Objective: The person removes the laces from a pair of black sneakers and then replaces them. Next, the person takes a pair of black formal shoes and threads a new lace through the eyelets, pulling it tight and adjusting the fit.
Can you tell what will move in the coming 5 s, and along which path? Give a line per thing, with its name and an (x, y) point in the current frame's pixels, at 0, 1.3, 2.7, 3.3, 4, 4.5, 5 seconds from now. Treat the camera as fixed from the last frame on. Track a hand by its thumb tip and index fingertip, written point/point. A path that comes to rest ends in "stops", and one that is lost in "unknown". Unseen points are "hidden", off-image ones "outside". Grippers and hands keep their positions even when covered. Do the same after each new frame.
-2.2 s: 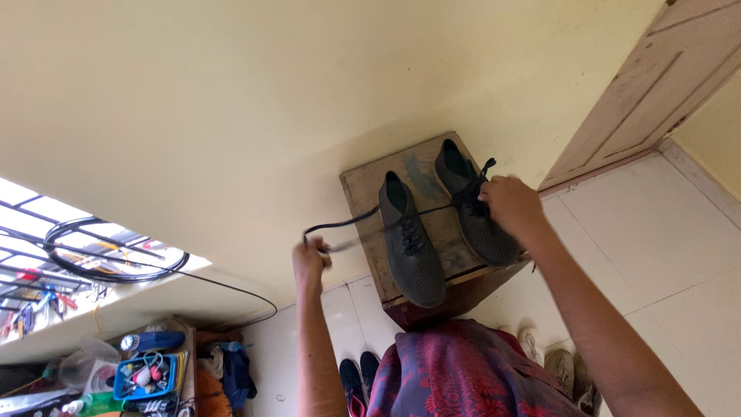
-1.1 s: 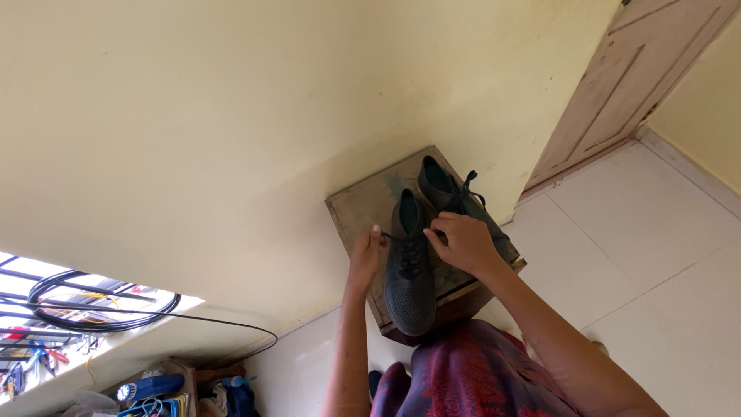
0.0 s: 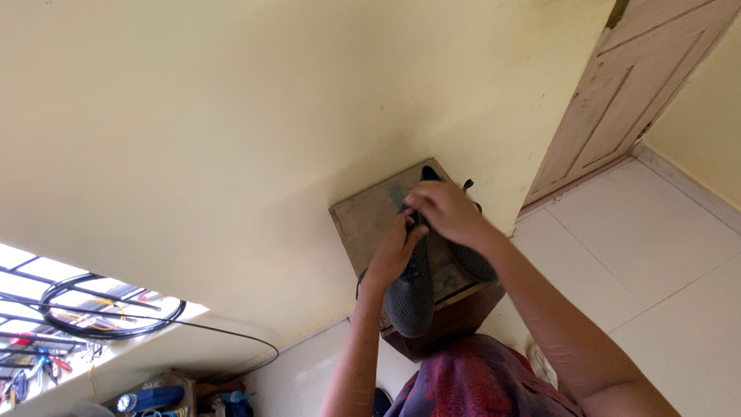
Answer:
flat dark sneaker lace: (412, 225) (413, 248) (413, 247) (414, 249) (417, 237) (417, 251) (414, 254)
left hand: (421, 231)/(411, 231) (401, 248)/(409, 243) (379, 265)/(383, 268) (420, 278)/(401, 288) (411, 250)/(406, 239) (402, 252)/(400, 251) (391, 255)/(393, 234)
right hand: (410, 198)/(414, 208) (419, 240)/(416, 240) (454, 210)/(452, 217) (437, 267)/(444, 263) (459, 205)/(466, 205) (460, 285)/(468, 280) (461, 293)/(468, 278)

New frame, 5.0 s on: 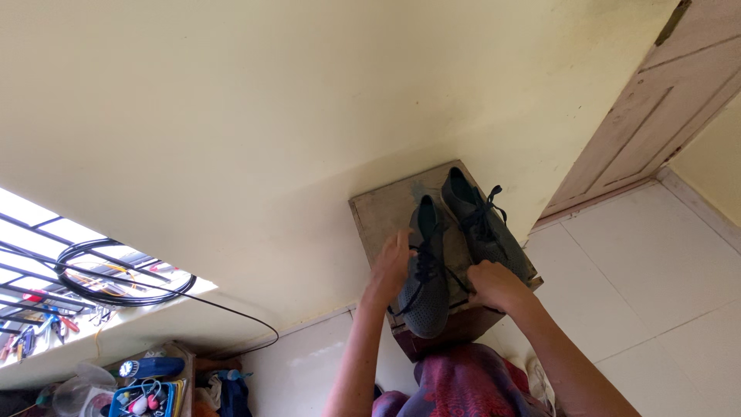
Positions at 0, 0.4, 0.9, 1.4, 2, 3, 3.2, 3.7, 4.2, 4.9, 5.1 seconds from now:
flat dark sneaker lace: (427, 255) (424, 258) (430, 251) (428, 251) (428, 249) (427, 247) (426, 237) (417, 240) (423, 252) (426, 249) (423, 245)
left hand: (405, 253)/(409, 233) (416, 251)/(414, 242) (420, 256)/(417, 246) (413, 255)/(417, 249) (407, 259)/(410, 254) (428, 224)/(421, 226) (428, 233)/(424, 225) (412, 214)/(420, 221) (415, 247)/(423, 247) (420, 240)/(432, 231) (420, 235)/(422, 225)
right hand: (471, 300)/(479, 285) (422, 272)/(440, 276) (439, 241)/(449, 239) (452, 232)/(444, 230) (456, 233)/(449, 231) (454, 243)/(456, 238) (424, 222)/(427, 215) (424, 248)/(429, 243) (430, 246)/(430, 245) (441, 250)/(440, 246) (427, 247)/(432, 239)

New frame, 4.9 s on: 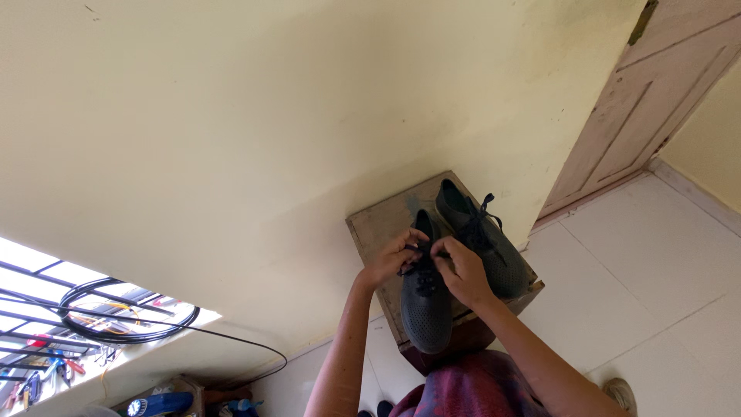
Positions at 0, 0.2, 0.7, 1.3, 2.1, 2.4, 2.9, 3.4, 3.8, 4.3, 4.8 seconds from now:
left hand: (416, 249)/(427, 239) (415, 244)/(417, 234) (402, 231)/(409, 245) (402, 238)/(410, 241) (413, 256)/(418, 248) (416, 264)/(417, 250) (423, 265)/(420, 262) (414, 290)/(413, 284) (408, 294)/(403, 279) (416, 277)/(409, 266) (413, 279)/(411, 272)
right hand: (437, 257)/(436, 254) (424, 256)/(427, 247) (445, 239)/(448, 237) (415, 240)/(420, 234) (425, 256)/(426, 253) (423, 260)/(429, 255) (421, 247)/(421, 250) (429, 227)/(433, 233) (421, 248)/(438, 233) (425, 244)/(431, 243) (423, 241)/(431, 243)

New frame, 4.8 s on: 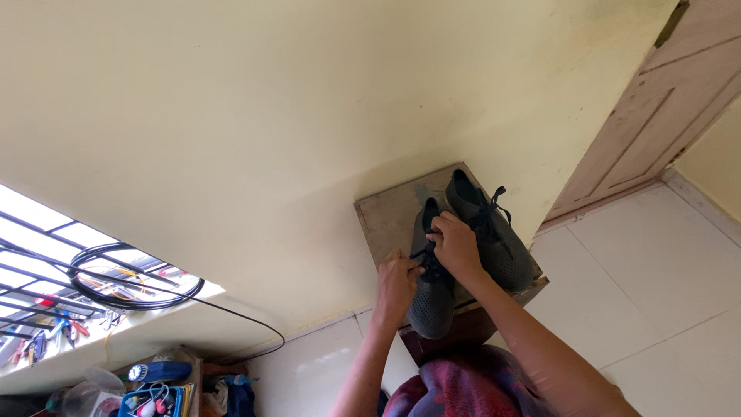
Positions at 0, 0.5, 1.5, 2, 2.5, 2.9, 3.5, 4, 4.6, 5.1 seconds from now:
dark grey knit sneaker: (431, 272) (431, 272) (431, 272) (431, 272) (431, 272) (428, 270) (430, 267) (437, 260) (441, 254) (424, 223)
dark grey knit sneaker: (491, 231) (491, 231) (491, 231) (491, 231) (491, 231) (485, 233) (479, 251) (487, 241) (489, 264) (454, 252)
left hand: (421, 270)/(419, 263) (417, 270)/(404, 257) (420, 260)/(414, 250) (411, 258)/(414, 254) (398, 244)/(407, 231) (444, 240)/(414, 246) (390, 232)/(392, 213) (395, 248)/(406, 243) (395, 255)/(404, 245) (389, 249)/(393, 222)
right hand: (433, 234)/(441, 236) (456, 223)/(451, 222) (438, 240)/(440, 236) (427, 233)/(438, 234) (501, 226)/(482, 202) (457, 215)/(465, 203) (461, 200)/(443, 194) (452, 207)/(441, 205) (489, 215)/(494, 212) (474, 208)/(474, 209)

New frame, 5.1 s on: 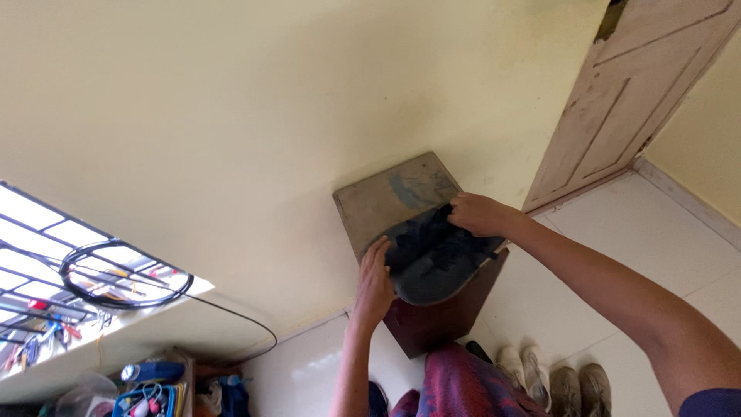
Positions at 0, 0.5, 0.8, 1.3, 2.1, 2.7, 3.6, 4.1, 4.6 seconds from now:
dark grey knit sneaker: (417, 240) (425, 201) (456, 210) (476, 244) (382, 110) (483, 387) stops
dark grey knit sneaker: (448, 268) (442, 245) (469, 255) (463, 280) (354, 150) (450, 411) stops
black leather formal shoe: hidden hidden hidden (444, 56) (444, 56) (444, 56) (526, 311) (512, 269) (495, 279)
black leather formal shoe: hidden hidden hidden (470, 189) (470, 189) (494, 45) (553, 284) (525, 232) (456, 244)
left hand: (384, 268)/(386, 241) (358, 262)/(356, 231) (362, 265)/(365, 240) (396, 311)/(393, 290) (376, 214)/(372, 185) (457, 154)/(457, 93) (507, 311)/(468, 273) (434, 282)/(391, 260) (441, 277)/(412, 251)
right hand: (466, 222)/(465, 223) (482, 219)/(480, 218) (518, 238)/(511, 235) (486, 269)/(487, 272) (382, 166)/(384, 167) (491, 111)/(501, 102) (584, 329)/(586, 311) (567, 275)/(568, 263) (506, 228)/(496, 226)

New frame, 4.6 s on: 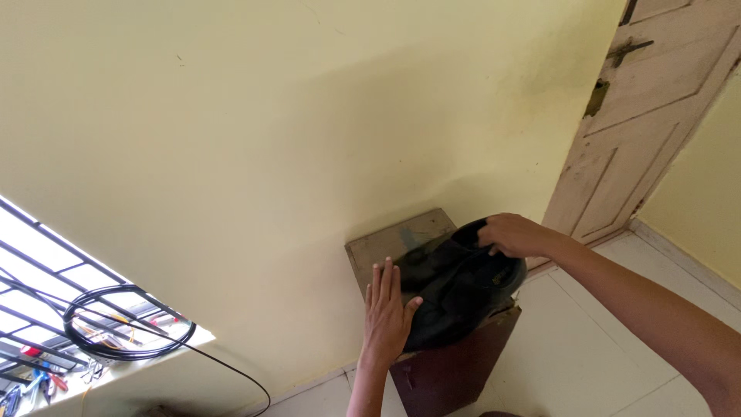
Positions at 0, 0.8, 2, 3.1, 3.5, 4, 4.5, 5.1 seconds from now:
black leather formal shoe: (465, 301) (473, 296) (444, 274) stops
black leather formal shoe: (438, 262) (413, 277) (389, 280) stops
thin black shoelace: hidden hidden hidden (440, 276) (449, 263) (397, 334) (424, 317) (477, 297)
left hand: (417, 294)/(393, 265) (400, 267)/(415, 245) (424, 260)/(421, 254) (383, 239)/(386, 264) (329, 237)/(343, 251) (288, 266)/(296, 262) (411, 264)/(416, 251) (414, 279)/(415, 268)
right hand: (491, 249)/(481, 247) (432, 234)/(432, 233) (444, 304)/(469, 303) (490, 310)/(498, 307) (565, 258)/(565, 264) (665, 299)/(660, 302) (479, 329)/(482, 319) (546, 287)/(538, 273)

